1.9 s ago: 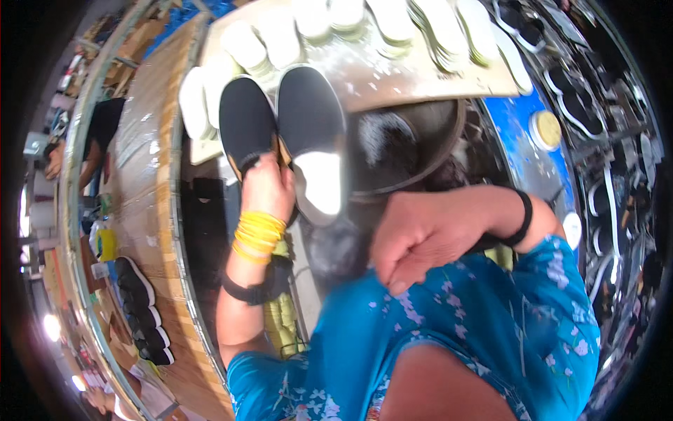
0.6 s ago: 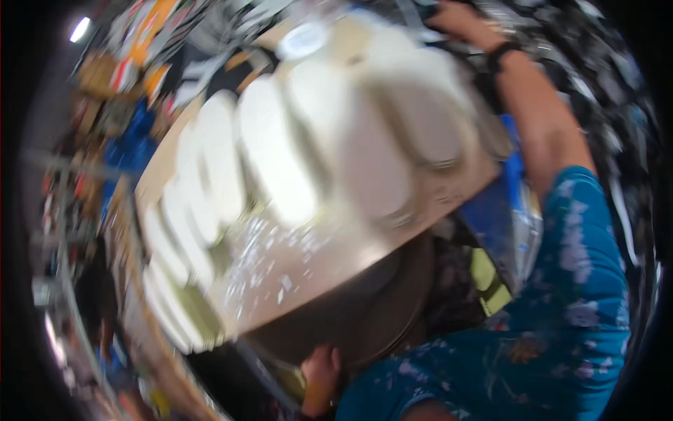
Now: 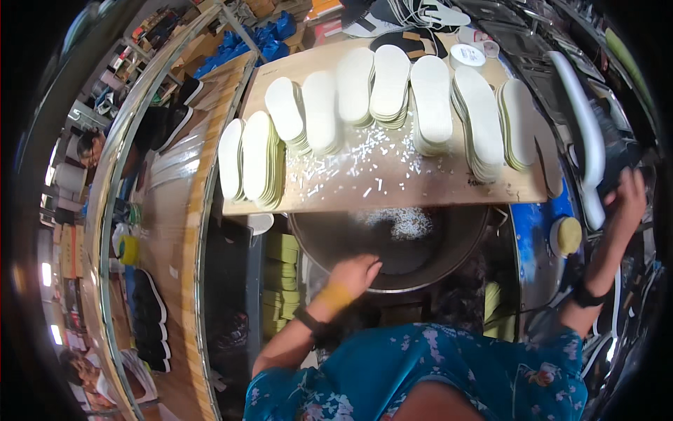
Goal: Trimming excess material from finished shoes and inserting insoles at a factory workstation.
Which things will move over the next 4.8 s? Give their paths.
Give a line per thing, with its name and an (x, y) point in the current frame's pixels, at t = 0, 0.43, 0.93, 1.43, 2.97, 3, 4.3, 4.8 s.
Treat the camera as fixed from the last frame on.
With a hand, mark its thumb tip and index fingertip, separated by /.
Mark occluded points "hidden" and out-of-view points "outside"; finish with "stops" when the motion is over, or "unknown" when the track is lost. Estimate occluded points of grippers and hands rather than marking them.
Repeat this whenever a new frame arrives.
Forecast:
pair of black slip-on shoes: (594, 142) (363, 246) (369, 246) (316, 255) (325, 295) (321, 294) (376, 261) (376, 261)
black-handled scissors: hidden (544, 333) (559, 314) (554, 317) (381, 316) (392, 311) hidden hidden
white and green insole: hidden hidden hidden hidden hidden hidden (476, 108) (465, 141)
left hand: (379, 268)/(376, 259) (326, 245)/(320, 235) (361, 238)/(347, 230) (280, 272)/(295, 263) (293, 290)/(312, 284) (291, 292)/(310, 285) (399, 195)/(395, 178) (415, 121)/(410, 100)
right hand: (623, 168)/(619, 170) (363, 304)/(361, 291) (535, 303)/(547, 304) (551, 318)/(559, 303) (387, 283)/(400, 258) (395, 281)/(408, 255) (477, 159)/(482, 144) (474, 147)/(473, 142)

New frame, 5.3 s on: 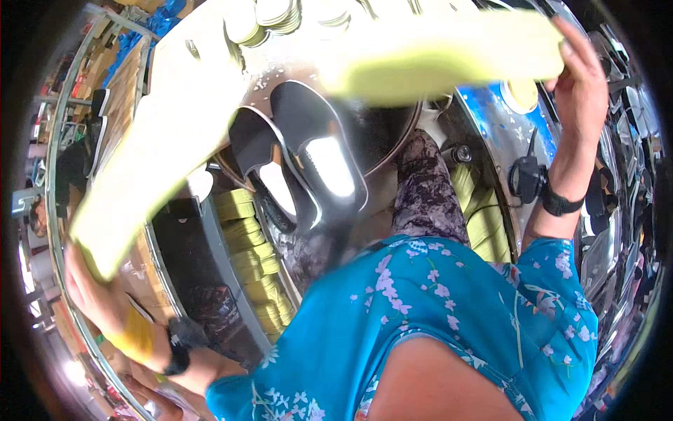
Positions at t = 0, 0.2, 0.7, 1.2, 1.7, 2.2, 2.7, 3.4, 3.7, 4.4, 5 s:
pair of black slip-on shoes: (298, 158) (298, 158) (298, 158) (289, 148) (280, 150) (290, 160) (294, 158) (279, 171) (266, 177) (258, 188) (232, 192)
black-handled scissors: (526, 168) (526, 168) (526, 168) (526, 168) (526, 168) (522, 152) (528, 165) (359, 107) (283, 130) (256, 146) (348, 96)
white and green insole: (158, 168) (220, 253) (287, 192) (279, 170) (293, 202) (285, 193) (283, 191) (299, 192) (304, 188) (299, 192) (267, 185)
white and green insole: (447, 55) (426, 132) (335, 158) (325, 154) (322, 154) (329, 174) (329, 174) (329, 174) (329, 174) (329, 174) (325, 180)
left hand: (75, 256)/(69, 241) (156, 299)/(171, 300) (293, 235)/(293, 212) (303, 189)/(298, 191) (306, 156)/(294, 174) (277, 136)/(273, 120) (279, 141)/(276, 134) (285, 137)/(284, 136) (284, 135)/(285, 131) (273, 128)/(274, 122) (291, 168)/(283, 150)
right hand: (566, 44)/(555, 22) (517, 82)/(500, 67) (370, 183)/(354, 177) (351, 192)/(350, 191) (346, 189)/(346, 187) (502, 158)/(510, 146) (523, 177)/(539, 165) (371, 114)/(362, 82) (332, 108)/(320, 101) (302, 116)/(308, 113) (355, 87)/(350, 83)

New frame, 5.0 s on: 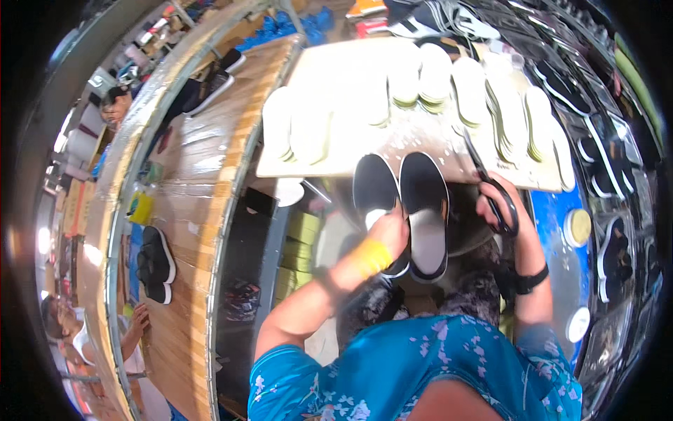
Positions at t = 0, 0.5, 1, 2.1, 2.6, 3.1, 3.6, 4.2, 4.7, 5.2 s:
pair of black slip-on shoes: (402, 210) (212, 133) hidden hidden (193, 120) stops
pair of black slip-on shoes: (604, 160) (604, 160) (606, 138) (478, 150) (401, 210) hidden hidden hidden hidden (446, 209)
black-handled scissors: (492, 189) (496, 186) (604, 147) (475, 199) (467, 186) (452, 218) (426, 194) (485, 207) (565, 284) hidden
left hand: (404, 218)/(402, 202) (196, 125)/(189, 128) (399, 224)/(404, 216) (378, 186)/(389, 178) (399, 221)/(374, 224) unknown
right hand: (481, 183)/(474, 177) (495, 184)/(482, 191) (603, 150)/(609, 140) (464, 207)/(446, 192) (446, 208)/(455, 180) (432, 237)/(436, 208) (410, 219)/(420, 188) (468, 214)/(480, 192) (569, 279)/(578, 282) (560, 222)/(565, 215)

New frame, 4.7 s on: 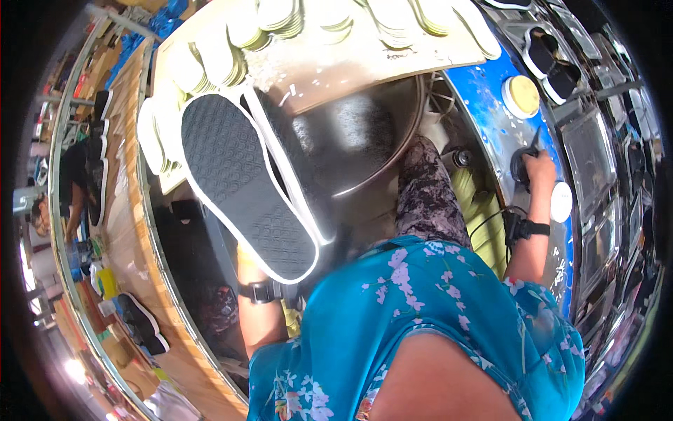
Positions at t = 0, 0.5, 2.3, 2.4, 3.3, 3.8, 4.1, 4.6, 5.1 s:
pair of black slip-on shoes: hidden (324, 142) (283, 171) (283, 171) (293, 156) (234, 197) (124, 235) (104, 222) (102, 223)
white and green insole: hidden hidden (290, 238) (289, 233) (279, 169) hidden hidden hidden hidden
white and green insole: hidden hidden (334, 236) (330, 233) (329, 155) (269, 238) hidden hidden hidden
right hand: (529, 153)/(541, 153) (493, 96)/(497, 86) (383, 288)/(355, 287) (371, 298)/(344, 302) (351, 191)/(351, 190) (318, 160)/(302, 157) (311, 120)/(302, 117) (301, 106)/(292, 104) (317, 101)/(305, 94)

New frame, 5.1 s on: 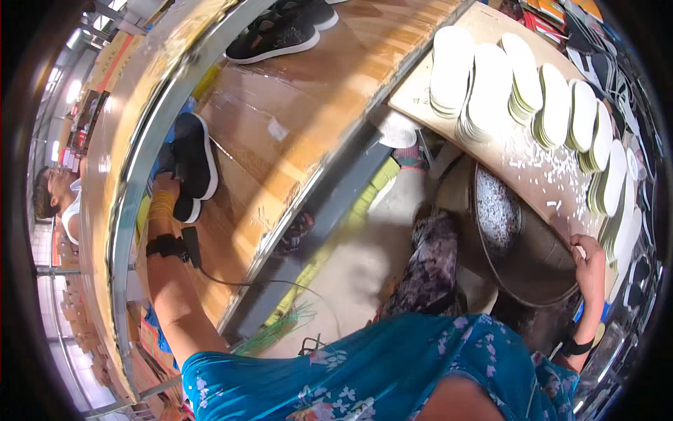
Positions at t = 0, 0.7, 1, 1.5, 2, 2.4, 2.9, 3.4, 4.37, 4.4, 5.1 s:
pair of black slip-on shoes: hidden (639, 279) (642, 276) (607, 262) (544, 263) (545, 256) (538, 250) hidden hidden hidden hidden
pair of black slip-on shoes: (189, 166) hidden hidden hidden (281, 402) hidden hidden hidden hidden hidden hidden
black-handled scissors: (563, 370) (563, 370) (563, 370) (563, 370) (563, 370) (563, 370) (561, 366) (578, 369) (568, 299) (571, 298) (556, 373)
left hand: (177, 183)/(171, 183) (466, 158)/(464, 148) (529, 210)/(525, 197) (583, 244)/(588, 245) (526, 273)/(528, 264) (543, 265)/(526, 243) (535, 247)/(523, 240) unknown
right hand: (577, 252)/(579, 241) (637, 286)/(647, 287) (644, 267)/(645, 268) (561, 333)/(568, 335) (537, 289)/(554, 257) (554, 273)/(559, 261) (551, 369)/(560, 371) (580, 367)/(588, 353) (532, 298)/(547, 277) (531, 299)/(547, 277) (554, 375)/(566, 364)

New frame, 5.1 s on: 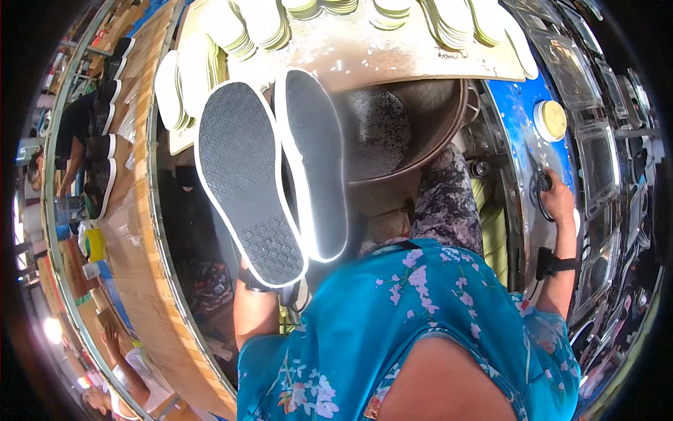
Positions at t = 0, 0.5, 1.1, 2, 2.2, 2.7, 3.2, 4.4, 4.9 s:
pair of black slip-on shoes: hidden (310, 135) (351, 102) (351, 102) (351, 102) (351, 102) (341, 104) (344, 95) (335, 91)
black-handled scissors: (543, 189) (543, 177) (544, 159) stops
white and green insole: hidden hidden outside outside (231, 160) (325, 145) (316, 120) (315, 105) (320, 107)
white and green insole: hidden hidden outside (538, 36) (470, 113) (373, 147) (362, 114) (349, 120) (376, 122)
right hand: (546, 192)/(548, 170) (493, 149)/(487, 118) (431, 18)/outside (575, 11)/(577, 4) (559, 92)/(547, 81) (387, 215)/(361, 205) (369, 154)/(373, 153) (355, 159)/(352, 158) (406, 81)/(402, 76)

